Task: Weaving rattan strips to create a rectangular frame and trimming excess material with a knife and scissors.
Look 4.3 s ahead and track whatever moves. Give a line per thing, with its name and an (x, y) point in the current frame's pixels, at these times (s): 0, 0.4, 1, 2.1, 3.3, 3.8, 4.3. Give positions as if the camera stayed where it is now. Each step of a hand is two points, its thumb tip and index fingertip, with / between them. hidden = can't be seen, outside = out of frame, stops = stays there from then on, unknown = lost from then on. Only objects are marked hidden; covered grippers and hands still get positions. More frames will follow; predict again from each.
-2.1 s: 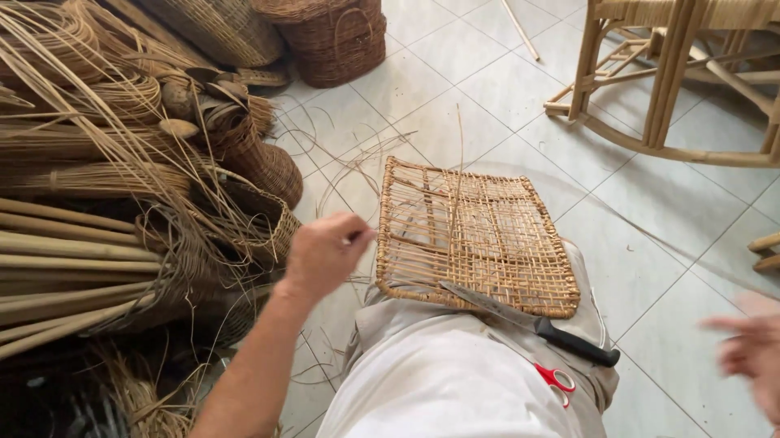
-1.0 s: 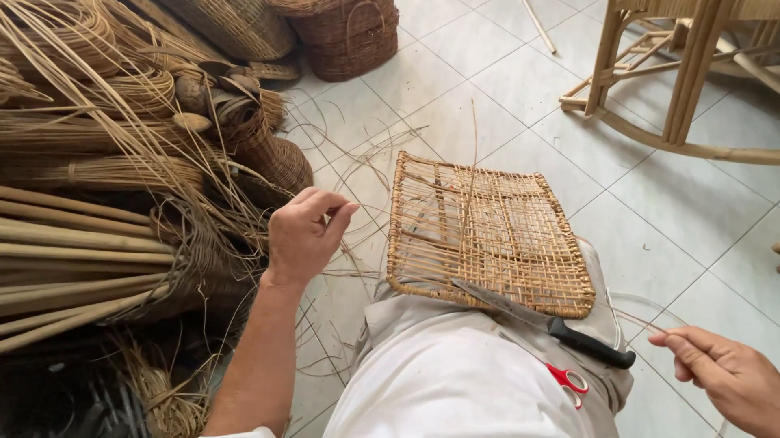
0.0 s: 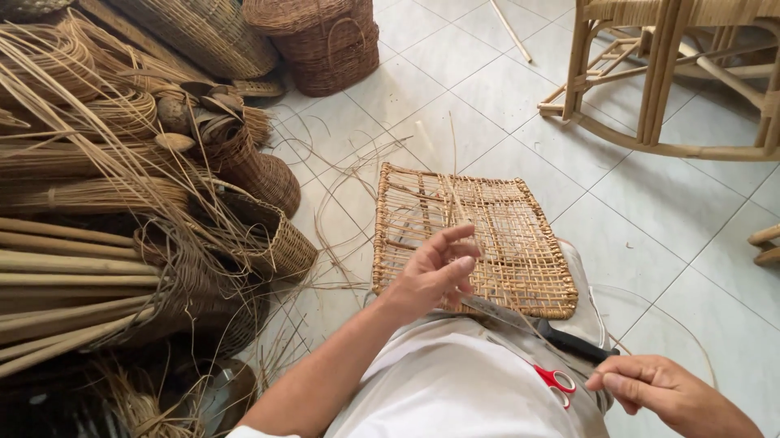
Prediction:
black-handled knife: (535, 326) (535, 326) (535, 326) (530, 326) (658, 363) (350, 278) (22, 275)
long thin rattan strip: (518, 316) (507, 322) (532, 323) (619, 263) stops
left hand: (469, 261)/(475, 234) (428, 218)/(449, 205) (432, 270)/(456, 255) (395, 253)/(390, 223) (501, 335)/(520, 284) (371, 291)/(373, 271) (41, 266)/(2, 267)
right hand: (607, 382)/(585, 398) (614, 383)/(601, 402) (629, 372)/(616, 343) (571, 356)/(574, 335) (646, 377)/(627, 346) unknown

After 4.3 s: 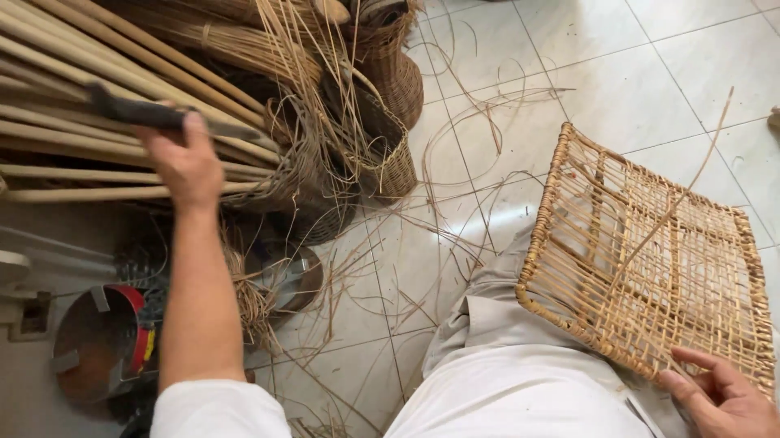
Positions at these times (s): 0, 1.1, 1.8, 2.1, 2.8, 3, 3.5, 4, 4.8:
rectangular woven rattan frame: (652, 262) (638, 267) (664, 305) (666, 300) (655, 288) (692, 253) (668, 177) (631, 300) (674, 278)
black-handled knife: (180, 119) (236, 170) (236, 170) (236, 170) hidden hidden hidden hidden hidden
left hand: (197, 116)/(165, 105) (531, 172)/(502, 150) (581, 220)/(563, 212) (588, 228)/(593, 173) (558, 203)/(588, 189) (593, 144)/(598, 135) (713, 115)/(674, 129) outside/(750, 252) outside/(750, 263)
right hand: (666, 374)/(673, 349) (754, 368)/outside (774, 397)/(770, 381) (769, 392)/outside (777, 395)/(779, 380) outside outside (724, 404)/(664, 333) (676, 325)/(685, 311)

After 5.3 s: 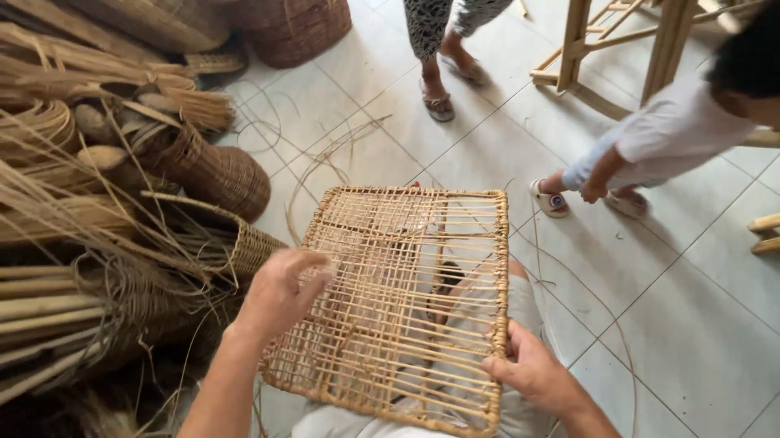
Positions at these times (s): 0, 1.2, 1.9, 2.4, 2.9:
rectangular woven rattan frame: (392, 302) (403, 299) (395, 295) (402, 300) (401, 327)
long thin rattan strip: (597, 298) (535, 345) (542, 391) outside (536, 260)
left hand: (329, 278)/(325, 261) (307, 282)/(298, 260) (307, 289)/(301, 269) (320, 277)/(304, 254) (404, 320)/(413, 266)
right hand: (479, 362)/(472, 332) (543, 369)/(569, 411) unknown

